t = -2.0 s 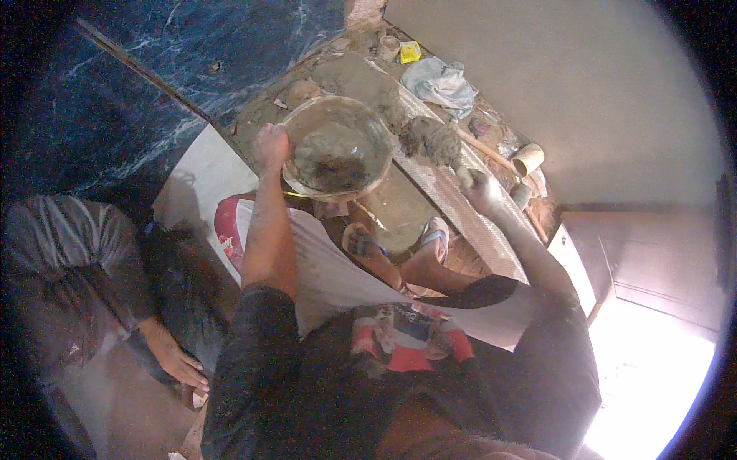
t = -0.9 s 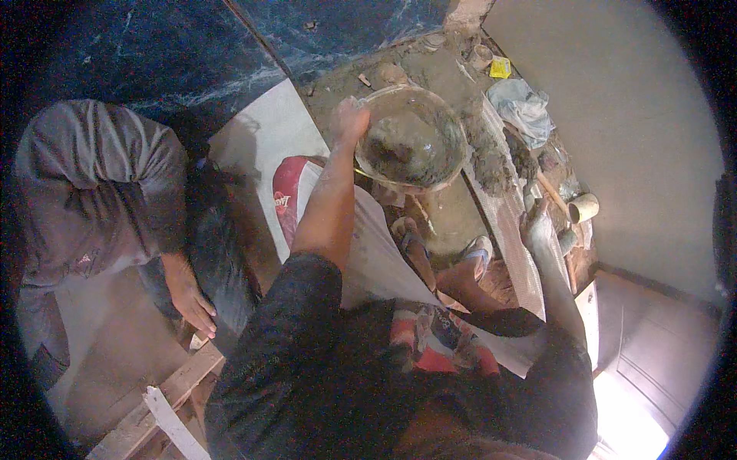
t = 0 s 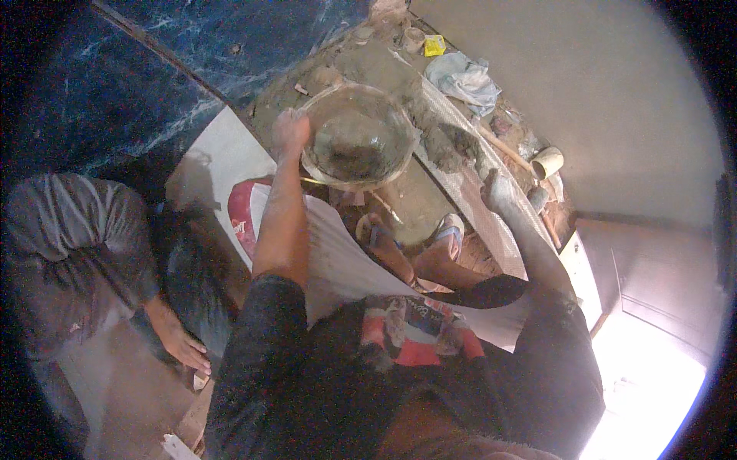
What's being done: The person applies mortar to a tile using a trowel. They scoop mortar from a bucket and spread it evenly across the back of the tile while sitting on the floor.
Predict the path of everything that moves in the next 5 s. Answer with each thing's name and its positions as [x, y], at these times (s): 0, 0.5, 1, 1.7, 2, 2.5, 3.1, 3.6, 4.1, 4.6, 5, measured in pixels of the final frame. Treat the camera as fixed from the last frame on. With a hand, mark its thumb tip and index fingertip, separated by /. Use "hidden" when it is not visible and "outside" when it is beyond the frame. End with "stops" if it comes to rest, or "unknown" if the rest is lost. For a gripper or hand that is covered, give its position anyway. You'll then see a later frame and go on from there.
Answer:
round mortar basin: [356, 136] [364, 139] [376, 150] [382, 157] [376, 148] [383, 152] [376, 145] [366, 138] [365, 137] [357, 135] [354, 134]
trowel with wooden handle: [466, 147] [423, 130] [421, 133] [380, 192] [375, 165] [381, 161] [436, 139] [417, 138] [405, 161] [434, 151] [419, 179]
left hand: [303, 112]/[297, 114] [319, 113]/[307, 110] [353, 111]/[342, 103] [358, 115]/[348, 108] [345, 113]/[336, 110] [361, 116]/[352, 110] [333, 109]/[324, 111] [318, 107]/[309, 112] [314, 103]/[305, 108] [305, 106]/[297, 110] [299, 107]/[292, 110]
right hand: [486, 189]/[492, 174] [464, 166]/[467, 143] [465, 143]/[456, 130] [401, 196]/[398, 200] [402, 190]/[397, 179] [410, 170]/[408, 165] [483, 179]/[484, 153] [461, 186]/[464, 165] [440, 202]/[442, 188] [471, 208]/[476, 183] [454, 205]/[451, 212]

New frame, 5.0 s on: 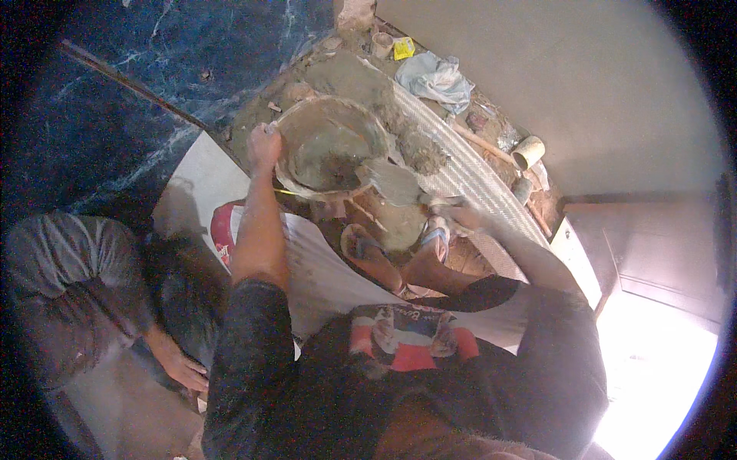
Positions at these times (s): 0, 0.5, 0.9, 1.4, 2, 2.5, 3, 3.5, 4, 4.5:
trowel with wooden handle: [397, 185] [434, 159] [429, 157] [437, 159] [404, 123] [412, 131] [413, 130] [389, 116] [407, 127] [423, 125]
right hand: [435, 207]/[434, 214] [464, 191]/[472, 177] [458, 183]/[466, 177] [456, 181]/[455, 189] [412, 149]/[418, 149] [426, 154]/[429, 157] [430, 148]/[428, 155] [406, 142]/[412, 141] [428, 150]/[429, 149] [449, 152]/[449, 149]

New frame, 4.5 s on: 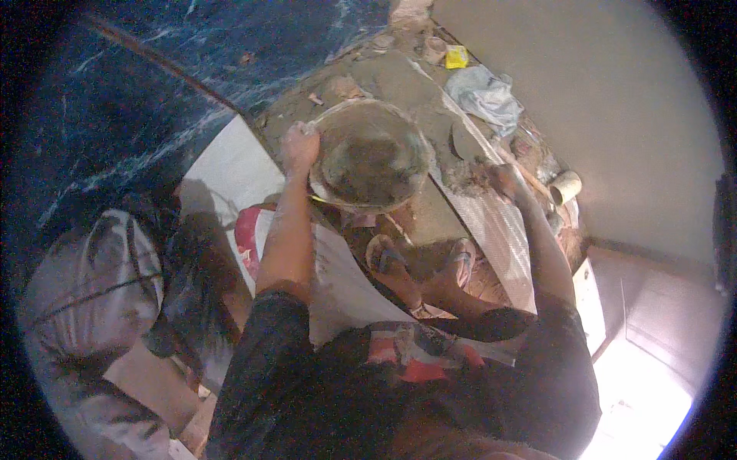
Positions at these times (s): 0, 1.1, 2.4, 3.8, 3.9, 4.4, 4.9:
trowel with wooden handle: [469, 146] [441, 128] [477, 182] [463, 180] [464, 181] [474, 166] [460, 163]
right hand: [489, 180]/[490, 176] [442, 154]/[447, 153] [489, 217]/[494, 208] [493, 211]/[501, 197] [496, 214]/[504, 202] [502, 189]/[507, 182] [472, 182]/[470, 192]

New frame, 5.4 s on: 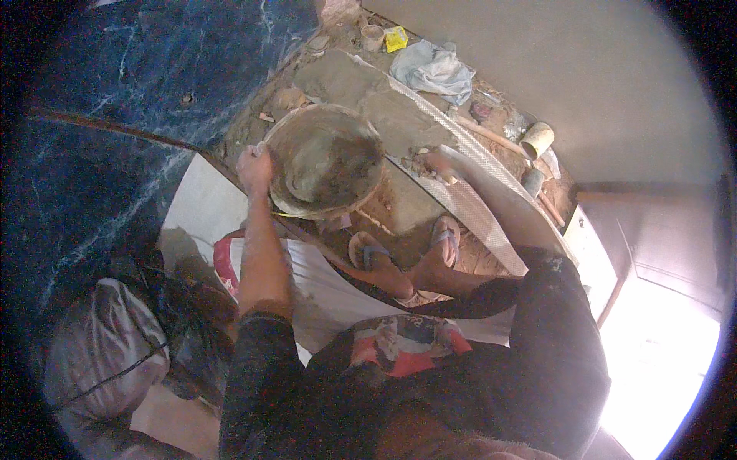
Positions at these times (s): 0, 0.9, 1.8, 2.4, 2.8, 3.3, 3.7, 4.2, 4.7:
round mortar basin: [324, 161] [324, 161] [324, 161] [325, 159] [330, 158] [339, 160] [350, 172] stops
trowel with wooden handle: [403, 136] [397, 121] [385, 112] [412, 114] [431, 121] [369, 143] [356, 162] [353, 186] [369, 181]
left hand: [263, 145]/[252, 149] [262, 144]/[255, 152] [263, 143]/[255, 152] [263, 142]/[251, 146] [269, 142]/[260, 145] [286, 138]/[277, 140] [313, 136]/[302, 130] stops
right hand: [420, 161]/[424, 165] [415, 147]/[424, 153] [406, 136]/[410, 133] [429, 131]/[432, 132] [449, 161]/[447, 153] [432, 159]/[429, 139] [381, 179]/[379, 170] [383, 186]/[378, 177] [408, 197]/[405, 182]

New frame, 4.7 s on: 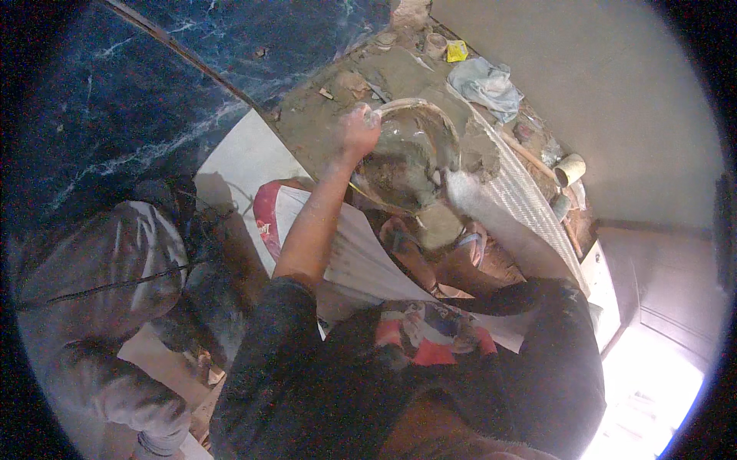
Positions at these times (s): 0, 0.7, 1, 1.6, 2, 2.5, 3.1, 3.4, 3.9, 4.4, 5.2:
round mortar basin: [404, 156] [407, 158] [406, 156] [407, 157] [407, 155] [409, 155] [413, 159] [420, 167] stops
trowel with wooden handle: [415, 170] [399, 186] [402, 185] [426, 183] [508, 191] [511, 184] [480, 178] [450, 191] [418, 200] [420, 176] [411, 186]
left hand: [375, 115]/[363, 108] [384, 120]/[374, 113] [380, 118]/[369, 114] [370, 113]/[357, 108] [370, 109]/[358, 109] [373, 109]/[359, 107] [392, 117]/[377, 105] [405, 123]/[394, 114] stops
right hand: [448, 191]/[447, 178] [417, 209]/[417, 205] [422, 212]/[422, 208] [457, 224]/[452, 215] [520, 234]/[526, 222] [528, 235]/[535, 222] [507, 217]/[510, 201] [481, 215]/[482, 208] [436, 212]/[435, 217] [439, 193]/[440, 189] [424, 208]/[426, 198]

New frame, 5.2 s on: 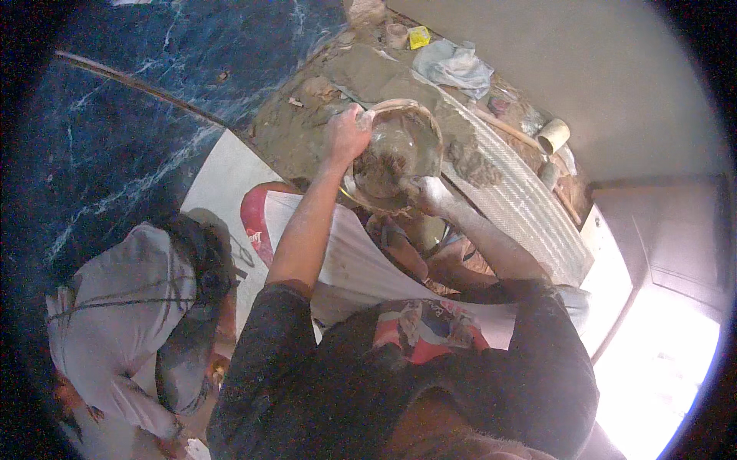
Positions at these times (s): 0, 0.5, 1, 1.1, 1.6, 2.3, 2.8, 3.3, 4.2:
round mortar basin: [390, 155] [391, 156] [389, 153] [388, 152] [386, 151] [377, 144] [357, 139] [355, 138] [350, 141]
trowel with wooden handle: [389, 176] [384, 183] [399, 179] [417, 167] [505, 178] [491, 169] [506, 193] [522, 210] [506, 189]
left hand: [369, 114]/[359, 113] [369, 115]/[359, 113] [359, 112]/[348, 108] [355, 111]/[345, 107] [349, 109]/[339, 107] [332, 104]/[320, 102] [309, 106]/[297, 104] [304, 108]/[293, 108] [301, 113]/[292, 112]
right hand: [405, 194]/[406, 185] [405, 204]/[402, 194] [439, 209]/[430, 199] [456, 207]/[448, 197] [534, 224]/[539, 205] [506, 214]/[516, 200] [507, 231]/[516, 226] [517, 244]/[523, 246] [501, 221]/[509, 219]

